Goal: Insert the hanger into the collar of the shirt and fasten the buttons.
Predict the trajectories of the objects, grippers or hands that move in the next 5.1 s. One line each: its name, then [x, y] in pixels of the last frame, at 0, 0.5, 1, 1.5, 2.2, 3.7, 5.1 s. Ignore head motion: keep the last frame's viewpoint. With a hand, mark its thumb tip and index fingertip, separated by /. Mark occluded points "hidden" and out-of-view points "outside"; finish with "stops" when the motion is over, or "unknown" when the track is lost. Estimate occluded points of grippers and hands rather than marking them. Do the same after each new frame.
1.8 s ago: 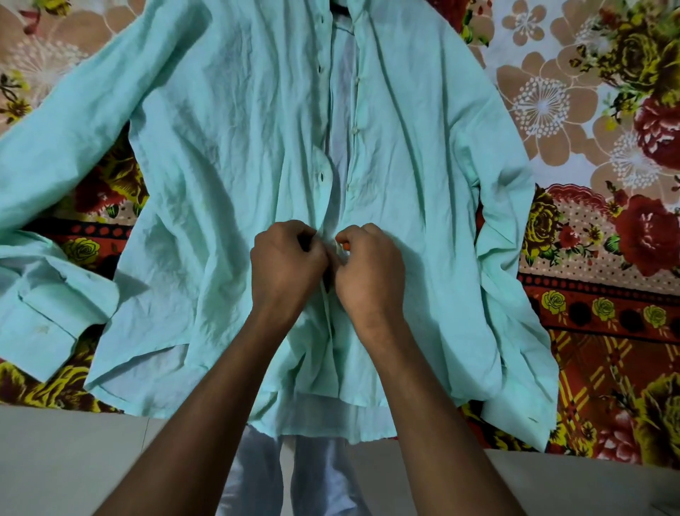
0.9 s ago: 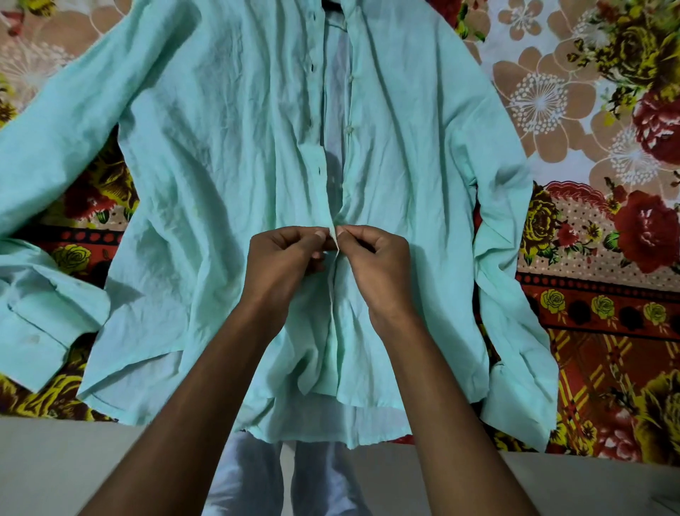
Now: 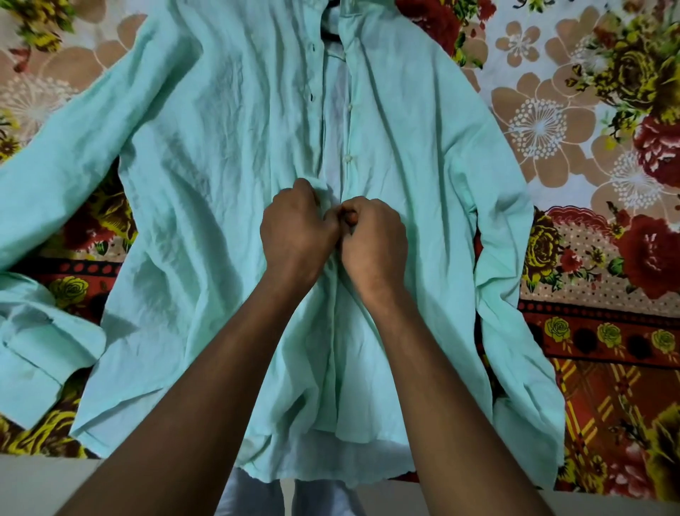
mint green button-up shirt: [297, 213] [303, 218] [309, 218] [314, 226] [325, 232] [324, 213] [325, 206]
left hand: [334, 205]/[312, 205] [318, 204]/[313, 215] [321, 209]/[333, 212] [327, 213]/[332, 217] [318, 153]/[314, 157] [335, 103]/[323, 107] [335, 90]/[332, 96]
right hand: [346, 217]/[338, 209] [345, 205]/[340, 209] [344, 206]/[337, 205] [344, 202]/[337, 212] [341, 153]/[346, 158] [348, 105]/[350, 107] [346, 81]/[338, 106]

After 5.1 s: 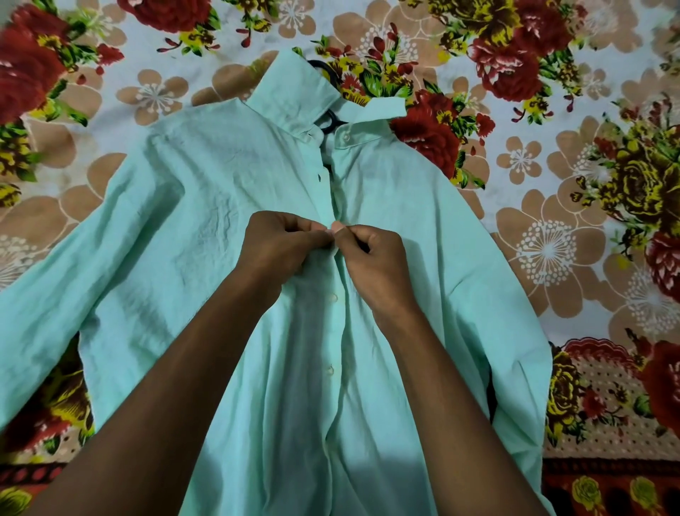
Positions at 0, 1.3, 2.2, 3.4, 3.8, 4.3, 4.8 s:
mint green button-up shirt: [319, 372] [319, 368] [320, 365] [317, 363] [319, 360] [319, 356] [318, 352]
left hand: [330, 236]/[326, 241] [317, 182]/[320, 192] [330, 190]/[327, 192] [333, 196]/[326, 201] [333, 141]/[317, 148] [317, 144]/[306, 144] [309, 152]/[311, 149]
right hand: [341, 225]/[332, 250] [337, 181]/[334, 183] [339, 182]/[337, 185] [336, 182]/[331, 194] [357, 139]/[362, 145] [335, 142]/[342, 140] [331, 141]/[331, 146]

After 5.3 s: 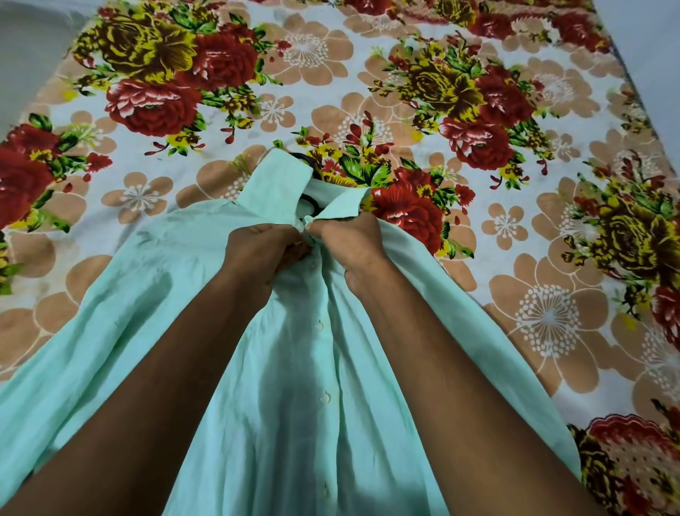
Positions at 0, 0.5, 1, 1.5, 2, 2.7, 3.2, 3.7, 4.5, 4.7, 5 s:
mint green button-up shirt: [316, 442] [317, 443] [317, 447] [321, 460] [327, 430] [327, 430] [322, 456] [300, 511] outside outside outside
left hand: [302, 244]/[306, 241] [300, 240]/[307, 239] [301, 245]/[308, 244] [282, 236]/[280, 239] [47, 433]/[50, 388] outside outside outside outside outside outside
right hand: [303, 226]/[324, 221] [313, 229]/[329, 226] [316, 228]/[316, 228] [331, 243]/[323, 234] [109, 425]/[109, 370] outside outside outside outside outside outside

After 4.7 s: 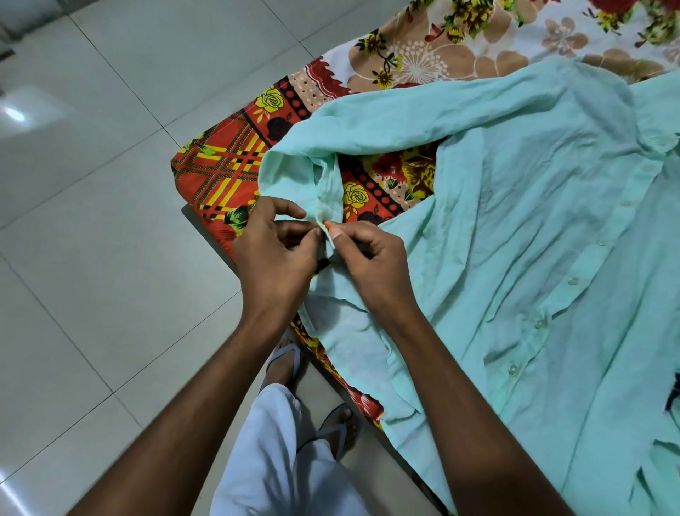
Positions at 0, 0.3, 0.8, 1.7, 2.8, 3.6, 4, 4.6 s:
mint green button-up shirt: [547, 279] [547, 279] [547, 276] [542, 274] [604, 306] [641, 373] [636, 367] [657, 400]
left hand: [314, 228]/[299, 214] [318, 229]/[295, 212] [312, 227]/[301, 209] [311, 230]/[315, 202] [629, 432]/[665, 418] outside outside outside
right hand: [340, 232]/[328, 232] [327, 232]/[329, 228] [327, 228]/[328, 231] [324, 230]/[323, 232] [665, 456]/[663, 441] outside outside outside

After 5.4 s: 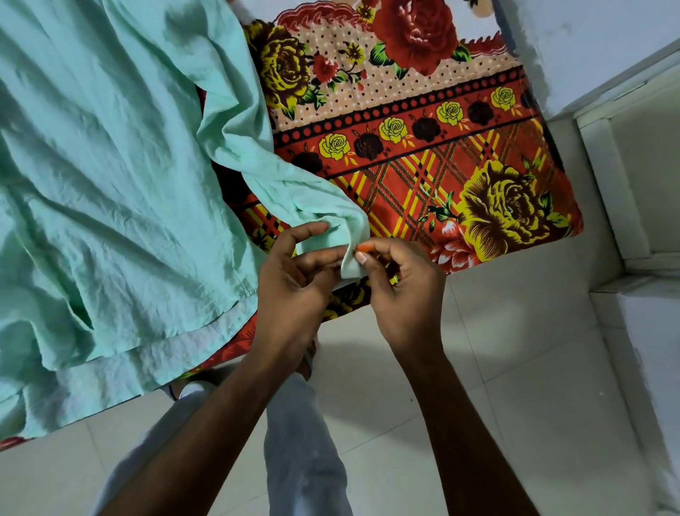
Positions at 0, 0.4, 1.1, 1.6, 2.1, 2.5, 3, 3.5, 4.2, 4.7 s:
mint green button-up shirt: [74, 138] [79, 141] [92, 142] [47, 138] outside outside outside outside [1, 59] outside
left hand: [342, 267]/[331, 232] [354, 257]/[332, 232] [353, 271]/[332, 246] [336, 245]/[319, 207] [76, 88]/[51, 55] outside outside outside outside outside
right hand: [370, 253]/[368, 241] [374, 255]/[370, 237] [361, 272]/[362, 268] [364, 225]/[362, 203] [120, 81]/[111, 51] outside outside outside outside outside

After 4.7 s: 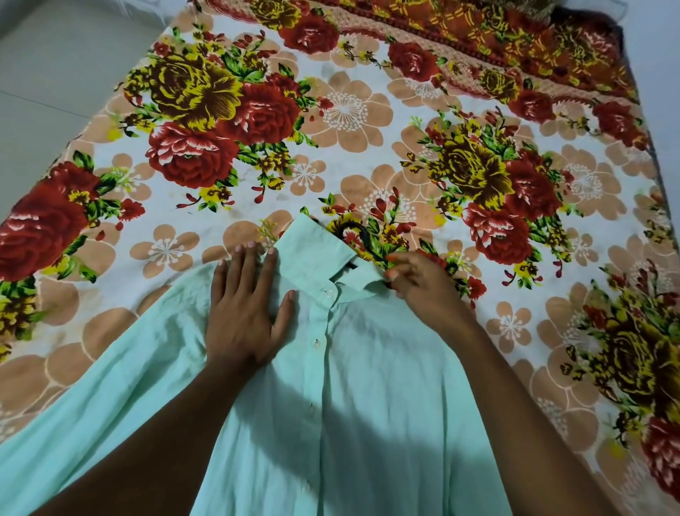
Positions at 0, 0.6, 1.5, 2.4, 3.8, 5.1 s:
mint green button-up shirt: [308, 431] [304, 441] outside [300, 504] [296, 484] [296, 484]
black plastic hanger: [352, 263] [352, 263] [336, 336] [314, 286] [314, 298] [321, 301]
left hand: [290, 291]/[268, 249] [290, 292]/[259, 246] [349, 349]/[274, 297] [257, 303]/[258, 308] [226, 299]/[247, 294] [286, 299]/[282, 268]
right hand: [390, 273]/[387, 256] [347, 288]/[373, 269] [360, 369]/[355, 324] [339, 266]/[334, 239] [265, 271]/[262, 272] [301, 272]/[285, 269]

